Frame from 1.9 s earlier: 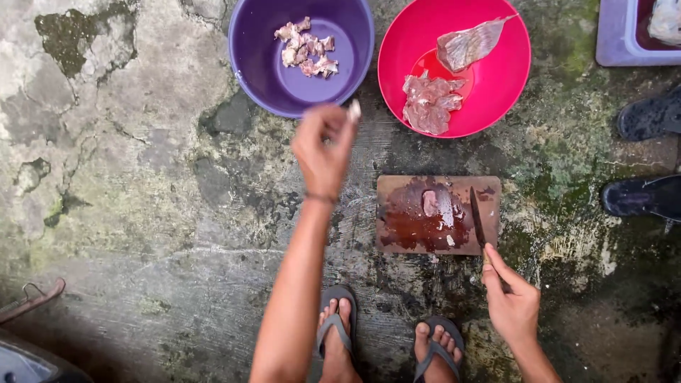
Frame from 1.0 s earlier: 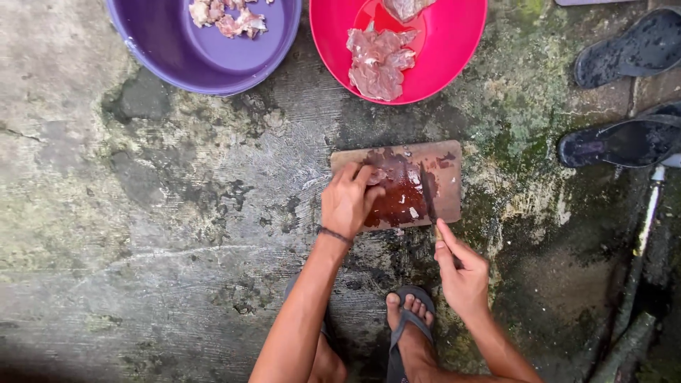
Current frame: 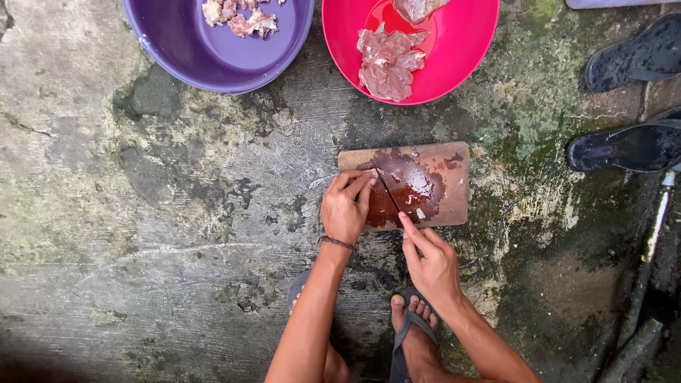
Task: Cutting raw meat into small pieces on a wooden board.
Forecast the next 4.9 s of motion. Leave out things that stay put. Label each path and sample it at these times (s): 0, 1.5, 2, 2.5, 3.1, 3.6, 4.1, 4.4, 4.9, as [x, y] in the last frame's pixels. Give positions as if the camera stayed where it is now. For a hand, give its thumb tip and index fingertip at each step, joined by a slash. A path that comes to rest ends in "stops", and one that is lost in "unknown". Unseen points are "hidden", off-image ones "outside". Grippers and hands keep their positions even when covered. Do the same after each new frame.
knife with wooden handle: [395, 203] [421, 218] [389, 210] [368, 185] [414, 224] [436, 207] [420, 195] [429, 189] [466, 191]
large meat slab with white membrane: [419, 9] [419, 9] [419, 9] [419, 9] [419, 9] [419, 9] [419, 9] [419, 9] outside
small pink meat piece: [371, 177] [367, 183] [364, 178] [361, 176] [360, 189] hidden hidden hidden hidden
left hand: [371, 180]/[369, 173] [370, 188]/[362, 171] [362, 189]/[358, 179] [362, 189]/[358, 181] [356, 196]/[355, 189] [390, 194]/[393, 184] [228, 69]/[240, 36] [337, 47]/[335, 30] outside
right hand: [407, 238]/[405, 213] [441, 264]/[435, 238] [403, 241]/[394, 215] [392, 217]/[382, 195] [436, 258]/[428, 232] [445, 244]/[445, 217] [432, 235]/[434, 209] [433, 228]/[440, 203] [465, 231]/[478, 204]

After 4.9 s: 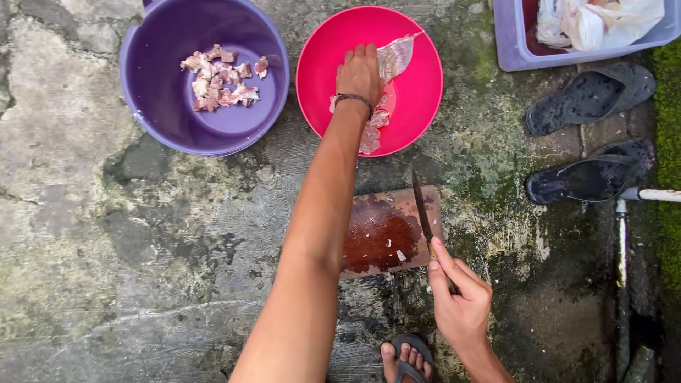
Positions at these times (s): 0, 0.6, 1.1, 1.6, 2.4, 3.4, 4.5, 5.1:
knife with wooden handle: [427, 228] [438, 231] [432, 236] [460, 239] [412, 258] [416, 265] [374, 237] [370, 235]
large meat slab with white membrane: [392, 60] [389, 74] [345, 86] [378, 211] [358, 236] [370, 240] [360, 231] [361, 229]
left hand: [380, 77]/[371, 52] [379, 71]/[377, 64] [351, 76]/[347, 69] [362, 212]/[371, 196] [341, 244]/[355, 215] [369, 273]/[367, 268] [367, 248]/[359, 231] [365, 249]/[361, 234]
right hand: [432, 264]/[438, 238] [444, 271]/[449, 246] [438, 273]/[443, 246] [462, 275]/[469, 251] [421, 292]/[422, 269] [427, 299]/[427, 274] [390, 265]/[382, 243] [386, 262]/[379, 240]

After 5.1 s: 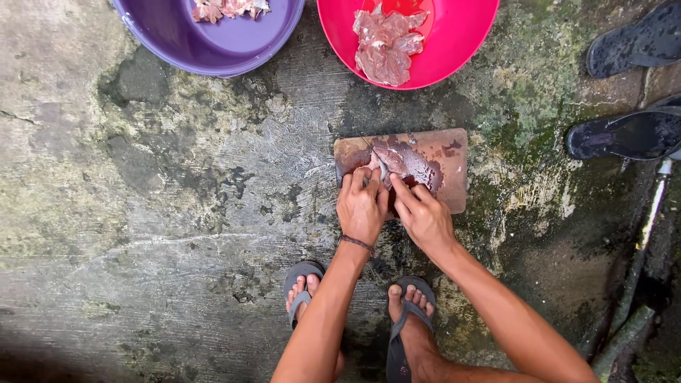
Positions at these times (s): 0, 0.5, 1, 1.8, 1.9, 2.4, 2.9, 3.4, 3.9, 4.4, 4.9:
knife with wooden handle: [387, 171] [389, 172] [402, 187] [427, 217] [435, 212] [433, 210] [439, 213] [405, 207] [403, 204] [414, 202] [401, 202]
large meat slab with white membrane: [381, 163] [379, 166] [385, 174] [391, 189] [397, 194] [390, 193] [391, 192] [383, 184] stops
left hand: [381, 186]/[378, 170] [382, 187]/[380, 174] [388, 191]/[385, 181] [400, 206]/[396, 196] [401, 202]/[401, 178] [395, 194]/[394, 187] [389, 190]/[393, 179] [384, 186]/[383, 177] stops
right hand: [401, 203]/[397, 178] [403, 203]/[399, 178] [415, 215]/[411, 191] [444, 257]/[439, 231] [444, 250]/[443, 224] [440, 248]/[442, 224] [447, 248]/[453, 224] [411, 241]/[413, 217] [410, 240]/[412, 215] [417, 236]/[420, 211] [406, 236]/[408, 212]

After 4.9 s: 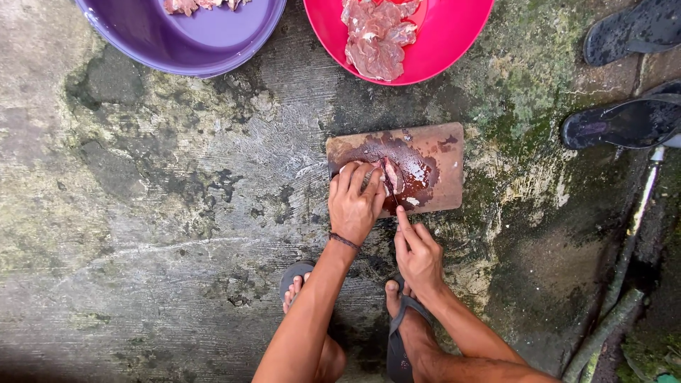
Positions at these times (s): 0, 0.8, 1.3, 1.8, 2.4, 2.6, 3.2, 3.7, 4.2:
knife with wooden handle: [395, 198] [397, 208] [400, 215] [399, 206] [409, 203] [420, 214] [466, 217] [469, 221] [472, 219]
thin pink meat strip: [393, 176] [393, 176] [393, 176] [393, 176] [393, 176] [393, 176] hidden hidden [439, 176]
left hand: [380, 184]/[377, 170] [378, 183]/[373, 172] [374, 183]/[373, 173] [374, 182]/[373, 173] [375, 181]/[373, 171] [374, 181]/[376, 172] [404, 192]/[407, 178] [416, 189]/[414, 183] [426, 176]/[432, 167]
right hand: [401, 232]/[402, 209] [406, 244]/[407, 220] [414, 254]/[414, 229] [407, 238]/[406, 215] [420, 234]/[419, 210] [432, 255]/[430, 230] [466, 257]/[476, 233] stops

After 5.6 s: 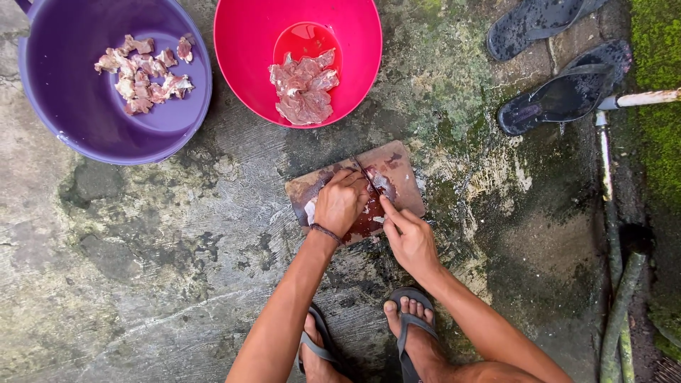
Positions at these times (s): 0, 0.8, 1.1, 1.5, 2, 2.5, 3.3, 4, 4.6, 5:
knife with wooden handle: [376, 190] [406, 231] [393, 209] [376, 196] [405, 222] [406, 205] [393, 203] [421, 162] [409, 158] [439, 200]
large meat slab with white membrane: [312, 209] [312, 209] [312, 209] [312, 209] [312, 209] [312, 209] [312, 209] [324, 215] [348, 223] [348, 223]
thin pink meat strip: [371, 181] [368, 180] [366, 179] [362, 190] [361, 191] [368, 190] [131, 104] hidden hidden hidden
dark red meat strip: hidden hidden hidden hidden hidden hidden [345, 199] [345, 199] [354, 192] [375, 188]
left hand: [362, 190]/[362, 184] [361, 188]/[359, 182] [359, 191]/[358, 183] [354, 193]/[355, 185] [352, 194]/[353, 184] [365, 194]/[359, 182] [154, 121]/[128, 103] [329, 221]/[318, 198] [351, 200]/[344, 187] [378, 187]/[375, 182]
right hand: [388, 221]/[385, 197] [428, 272]/[422, 246] [412, 242]/[407, 218] [392, 227]/[384, 203] [426, 258]/[418, 235] [417, 241]/[415, 216] [407, 232]/[405, 208] [437, 187]/[450, 146] [402, 188]/[390, 183] [432, 228]/[423, 223]

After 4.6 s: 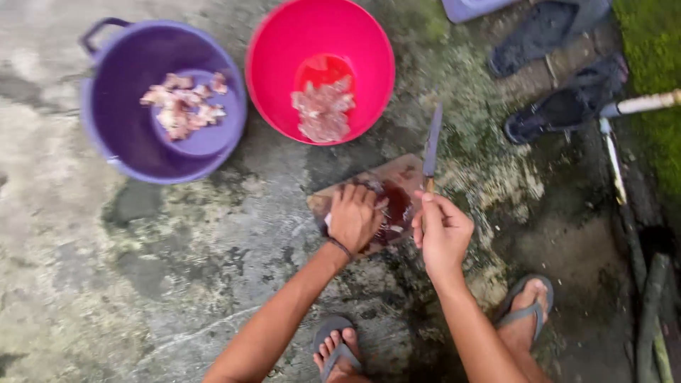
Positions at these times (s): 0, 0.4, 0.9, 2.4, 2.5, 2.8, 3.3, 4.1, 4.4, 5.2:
knife with wooden handle: [430, 168] [462, 208] [428, 223] [408, 231] [409, 234] [426, 252] [408, 233] [397, 216] [395, 209] [423, 252]
dark red meat strip: [381, 203] [400, 199] [406, 191] [396, 199] [397, 199] [398, 201] [397, 204] [393, 199] [393, 200] [375, 211]
left hand: [379, 212]/[371, 200] [403, 197]/[400, 194] [399, 200]/[395, 184] [390, 198]/[387, 194] [390, 198]/[388, 193] [388, 201]/[389, 196] [388, 203]/[389, 199] [387, 203]/[388, 199] [386, 202]/[387, 198] [378, 212]/[376, 205]
right hand: [425, 195]/[414, 192] [457, 235]/[448, 231] [431, 247]/[439, 225] [414, 258]/[415, 237] [416, 264]/[419, 243] [433, 284]/[435, 262] [411, 260]/[415, 240] [402, 243]/[404, 224] [401, 235]/[402, 216] [431, 286]/[433, 266]

